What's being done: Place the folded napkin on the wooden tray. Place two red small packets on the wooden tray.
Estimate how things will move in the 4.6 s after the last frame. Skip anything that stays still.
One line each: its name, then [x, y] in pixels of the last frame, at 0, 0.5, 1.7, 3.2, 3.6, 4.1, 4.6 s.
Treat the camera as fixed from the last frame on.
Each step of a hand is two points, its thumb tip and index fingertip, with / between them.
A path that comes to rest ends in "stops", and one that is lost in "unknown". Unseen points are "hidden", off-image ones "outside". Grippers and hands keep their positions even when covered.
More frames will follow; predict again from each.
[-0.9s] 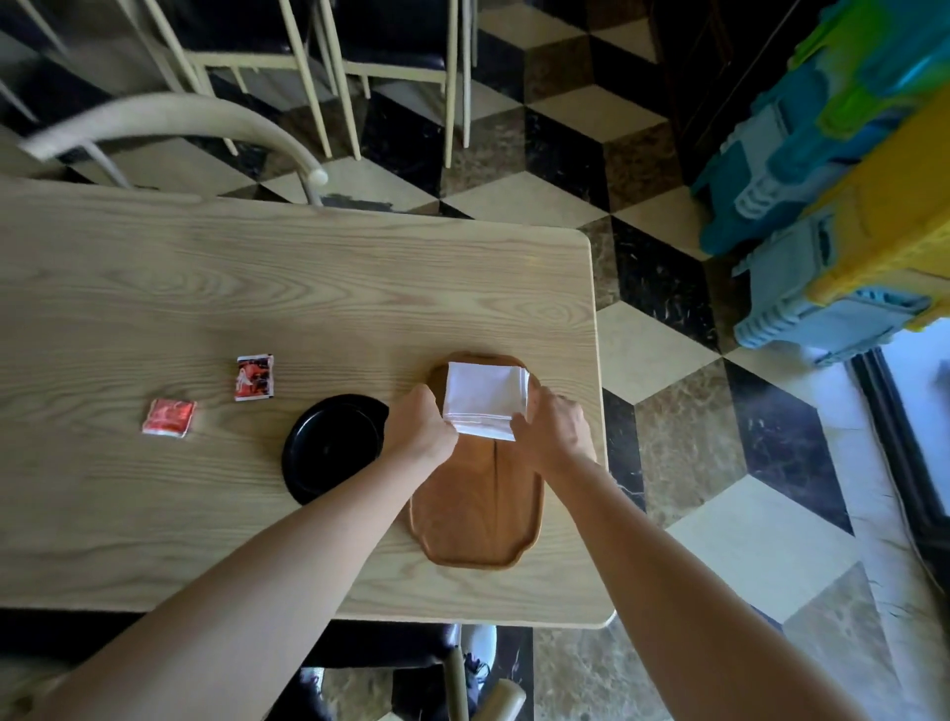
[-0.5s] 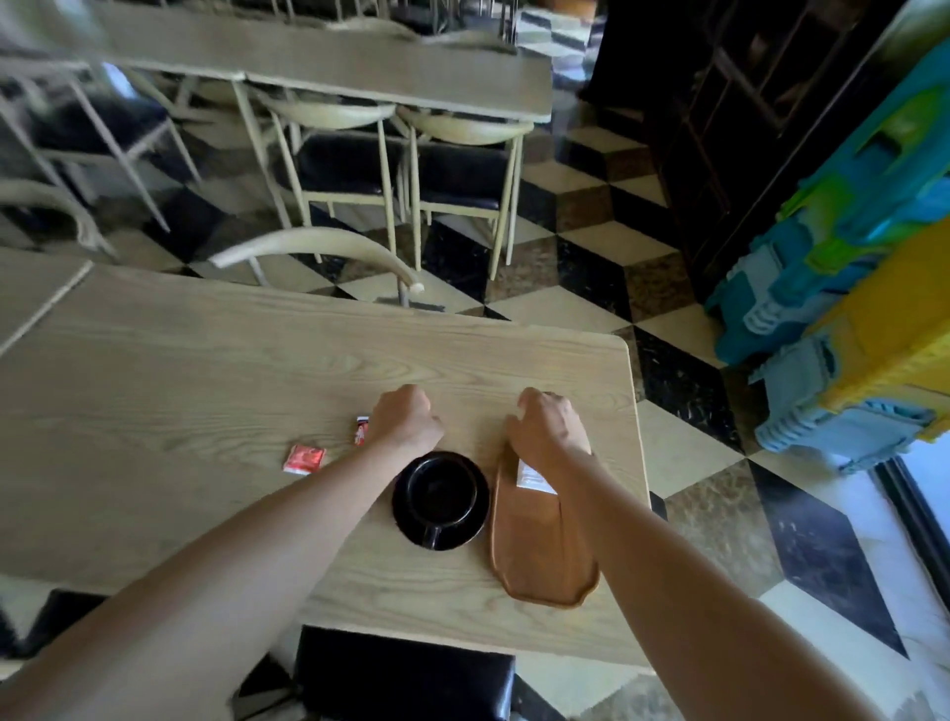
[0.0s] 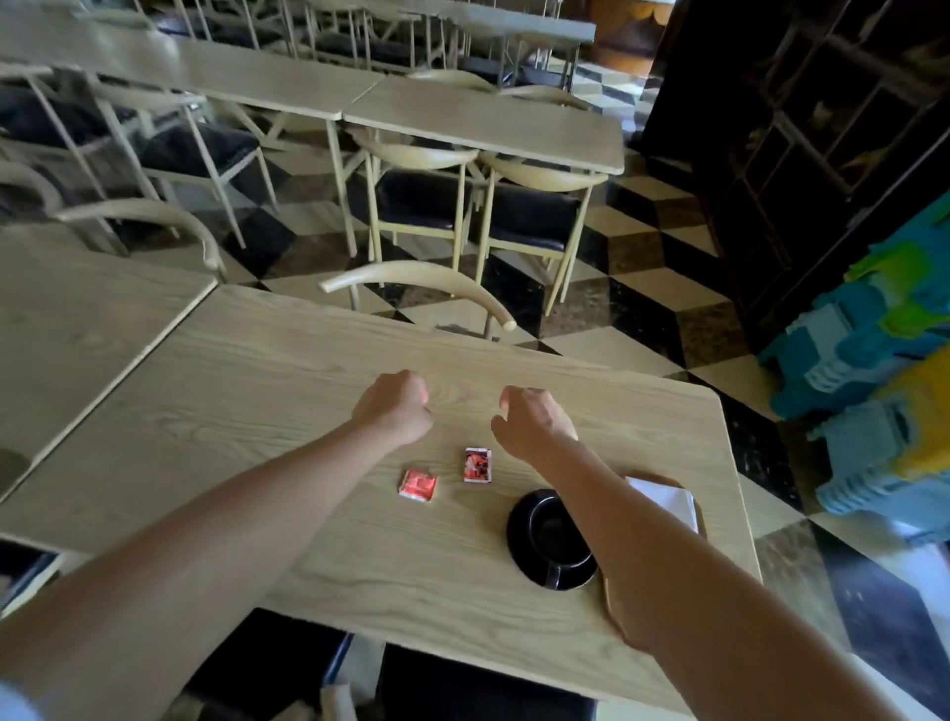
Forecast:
small red packet: [419, 485] [420, 488] [390, 476] [449, 489] [450, 494] [510, 519] [622, 558]
small red packet: [477, 465] [469, 465] [454, 493] [487, 474] [521, 493] [521, 552] [675, 588]
left hand: [418, 413]/[424, 401] [415, 492]/[420, 464] [369, 476]/[385, 478] [480, 547]/[486, 515] [444, 507]/[459, 509] [514, 539]/[515, 527] [635, 576]/[627, 527]
right hand: [504, 414]/[504, 409] [473, 472]/[463, 451] [449, 488]/[437, 478] [454, 496]/[469, 490] [503, 498]/[499, 499] [507, 555]/[510, 526] [686, 589]/[688, 581]

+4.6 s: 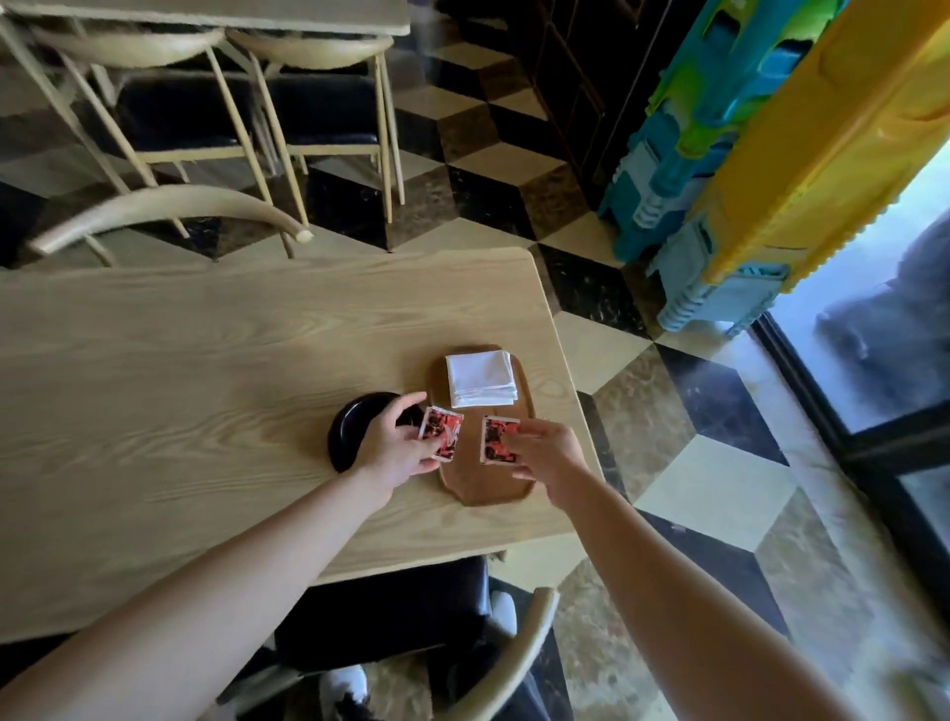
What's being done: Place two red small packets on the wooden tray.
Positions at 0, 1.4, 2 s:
small red packet: [439, 433] [481, 439] [484, 444]
left hand: [446, 444]/[432, 402] [479, 446]/[477, 427] [483, 453]/[483, 428]
right hand: [500, 438]/[503, 430] [529, 450]/[513, 436] [530, 448]/[520, 432]

